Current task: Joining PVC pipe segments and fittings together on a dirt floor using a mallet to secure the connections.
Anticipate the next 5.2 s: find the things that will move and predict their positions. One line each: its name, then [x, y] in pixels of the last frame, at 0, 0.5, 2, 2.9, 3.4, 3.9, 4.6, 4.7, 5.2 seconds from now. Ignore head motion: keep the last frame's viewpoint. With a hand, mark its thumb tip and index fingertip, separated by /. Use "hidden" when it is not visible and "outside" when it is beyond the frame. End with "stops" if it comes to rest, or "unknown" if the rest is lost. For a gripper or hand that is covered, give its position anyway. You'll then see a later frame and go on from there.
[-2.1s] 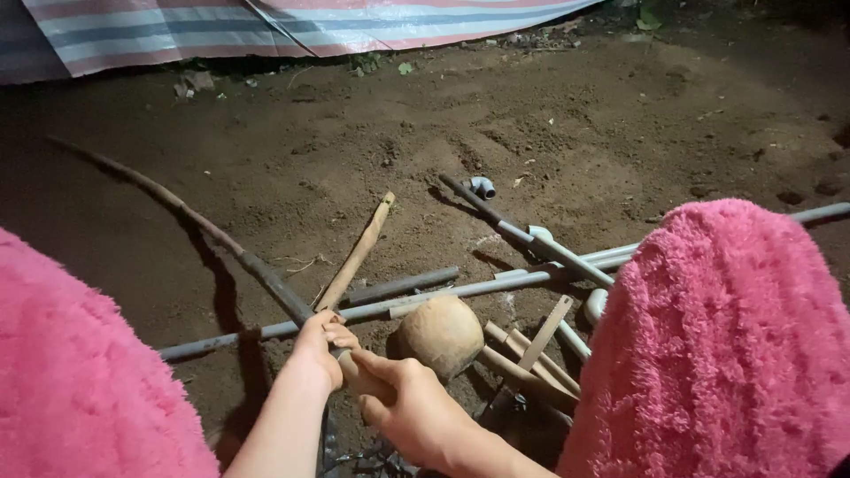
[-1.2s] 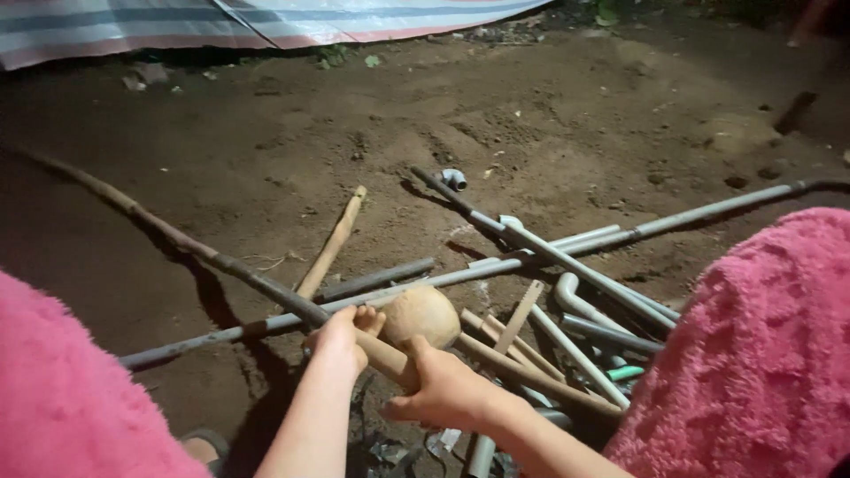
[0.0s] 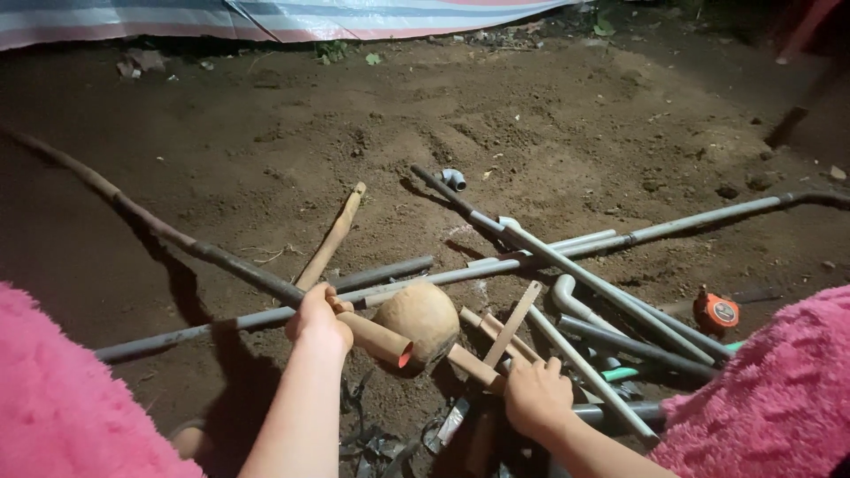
long bent pipe with tan sleeve: [207, 252] [178, 262] [206, 252] [255, 259] [262, 281] [227, 258] [209, 248] [209, 247] [210, 254]
short tan tube: [515, 389] [471, 413] stops
light gray straight PVC pipe: [590, 373] [591, 376] [535, 298] [600, 342] [536, 360] [485, 382] [543, 400] stops
dark gray straight PVC pipe: [637, 349] [637, 349] [637, 349] [637, 349] [637, 349] [637, 349] [659, 338] [661, 340] [596, 269]
left hand: [331, 289]/[322, 298] [323, 291]/[315, 305] [329, 268]/[329, 273] [339, 263]/[352, 274] [313, 278]/[330, 286] [330, 270]/[343, 278] [324, 282]/[341, 281] [323, 284]/[339, 285] [332, 282]/[335, 291]
right hand: [521, 391]/[519, 380] [522, 370]/[554, 344] [519, 278]/[510, 290] [523, 319]/[538, 312] [464, 337]/[483, 332] [538, 365]/[531, 368] [595, 324]/[596, 329] [597, 316]/[598, 324] [585, 262]/[581, 283]

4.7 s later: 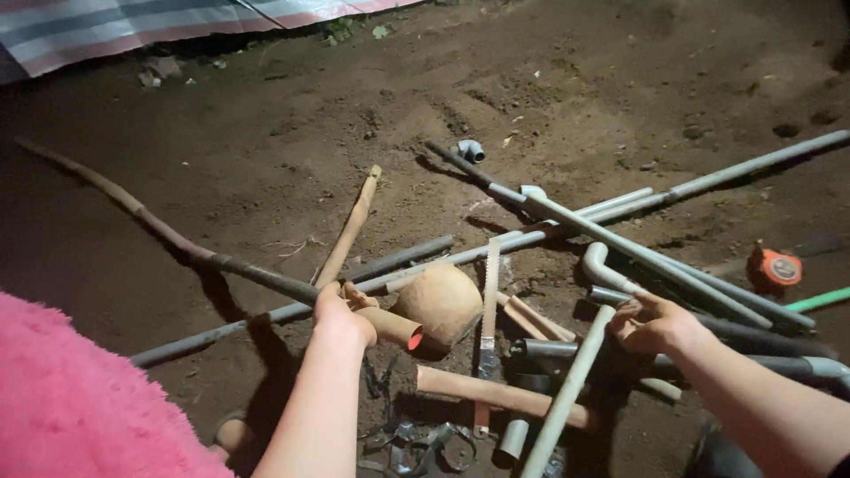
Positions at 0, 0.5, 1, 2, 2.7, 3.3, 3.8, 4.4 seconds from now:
long bent pipe with tan sleeve: [223, 262] [226, 268] [220, 269] [216, 275] [218, 272] [215, 272] [214, 275] [219, 280]
dark gray straight PVC pipe: [704, 324] [615, 257] [477, 208] [615, 351] [612, 354] [589, 358] [610, 445] outside
left hand: [340, 286]/[355, 285] [349, 283]/[352, 291] [349, 267]/[356, 278] [356, 268]/[370, 274] [375, 279]/[369, 285] [368, 280]/[374, 288] [393, 300]/[393, 301] [393, 304]/[401, 296]
right hand: [633, 295]/[634, 303] [612, 243]/[609, 265] [481, 311]/[480, 298] [483, 307]/[481, 310] [481, 311]/[479, 317] [470, 313]/[472, 330] [394, 341]/[402, 389] [417, 332]/[412, 345]

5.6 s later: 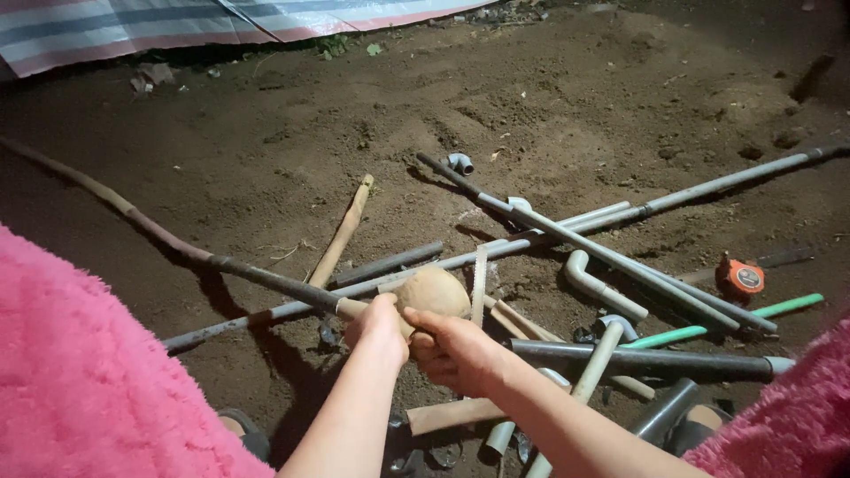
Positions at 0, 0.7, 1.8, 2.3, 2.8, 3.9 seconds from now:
left hand: [395, 299]/[380, 316] [388, 320]/[383, 322] [400, 318]/[409, 330] [405, 316]/[409, 309] [407, 313]/[411, 287] [403, 293]/[393, 318]
right hand: [409, 308]/[433, 343] [400, 321]/[428, 363] [401, 335]/[429, 357] [399, 332]/[420, 345] [405, 323]/[409, 323] [398, 311]/[412, 339]

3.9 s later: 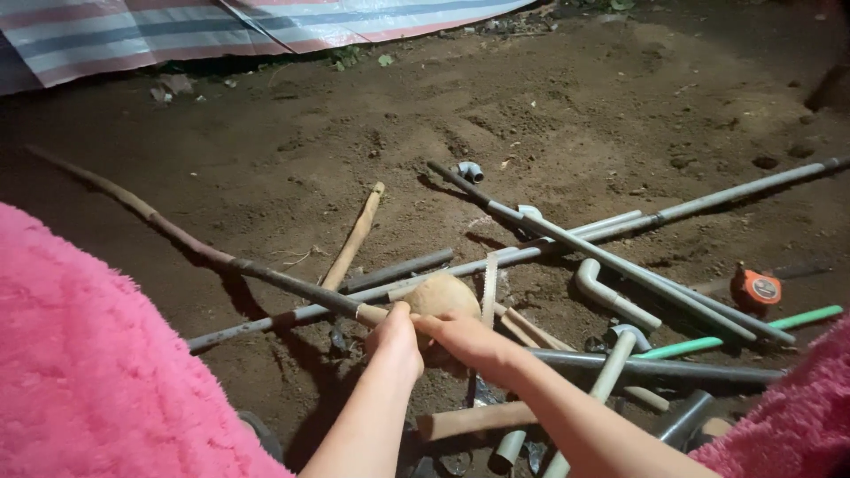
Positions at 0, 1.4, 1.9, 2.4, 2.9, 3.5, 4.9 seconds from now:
long bent pipe with tan sleeve: [243, 266] [206, 263] [211, 255] [210, 257] [221, 257] [229, 254] [211, 260]
left hand: [414, 301]/[403, 326] [333, 278]/[347, 292] [328, 278]/[337, 295] [324, 278]/[339, 299] [329, 272]/[347, 294] [348, 278]/[352, 291] [306, 281]/[332, 327]
right hand: [410, 318]/[423, 347] [361, 309]/[368, 336] [367, 302]/[378, 333] [363, 306]/[373, 358] [371, 333]/[398, 341] [372, 335]/[394, 341] [344, 315]/[364, 340]

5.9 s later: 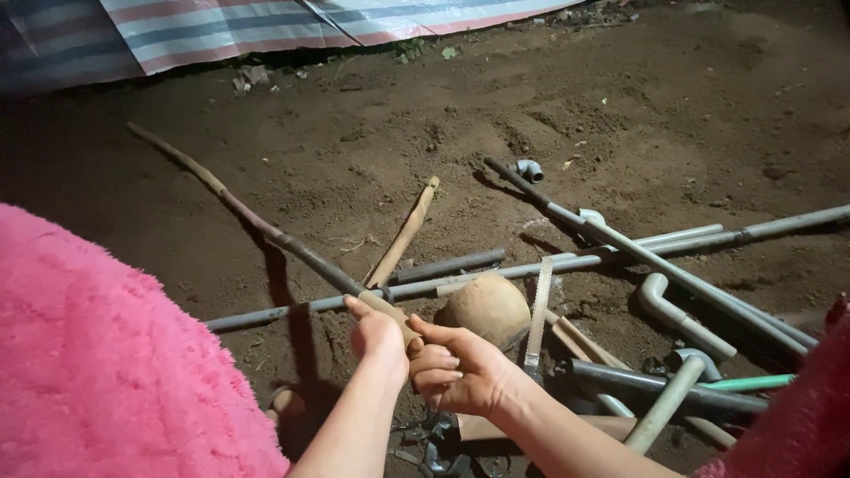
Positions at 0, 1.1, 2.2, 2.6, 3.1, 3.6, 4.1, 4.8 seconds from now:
long bent pipe with tan sleeve: [286, 242] [289, 236] [302, 234] [304, 237] [299, 250] stops
left hand: [347, 297]/[395, 327] [342, 295]/[392, 302] [396, 290]/[436, 299] [391, 293]/[427, 307] [423, 332]/[394, 331] [449, 320]/[418, 312] [447, 307]/[436, 305] [433, 335]/[438, 342]
right hand: [413, 317]/[422, 341] [409, 313]/[421, 331] [434, 334]/[451, 333] [432, 344]/[440, 340] [425, 375]/[446, 374] [423, 365]/[438, 373] [436, 303]/[444, 347] [428, 359]/[417, 366]

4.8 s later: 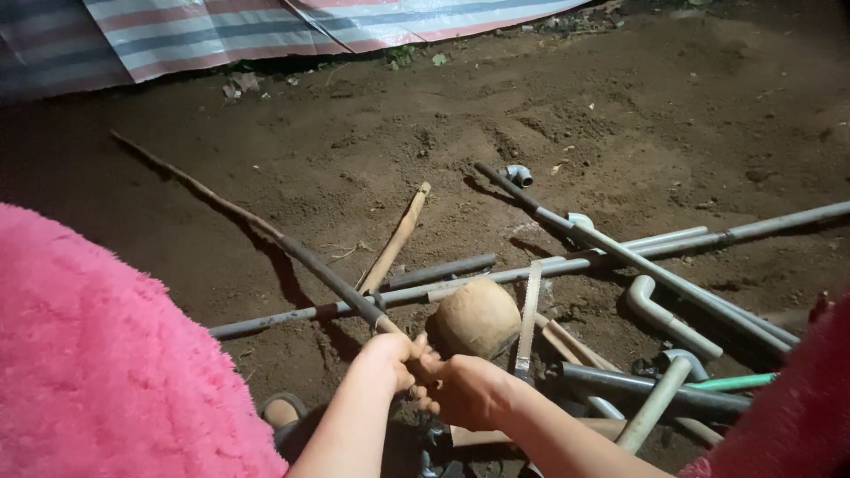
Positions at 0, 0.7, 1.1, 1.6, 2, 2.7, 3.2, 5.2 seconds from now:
left hand: [426, 336]/[431, 344] [427, 351]/[434, 347] [415, 338]/[424, 327] [429, 339]/[434, 333] [443, 336]/[439, 351] [422, 337]/[431, 345] [439, 338]/[441, 342] [430, 334]/[441, 331]
right hand: [420, 360]/[410, 366] [431, 385]/[438, 385] [430, 334]/[432, 374] [420, 332]/[407, 372] [427, 346]/[416, 362] [425, 391]/[439, 374] [433, 366]/[434, 366] [430, 339]/[443, 379]

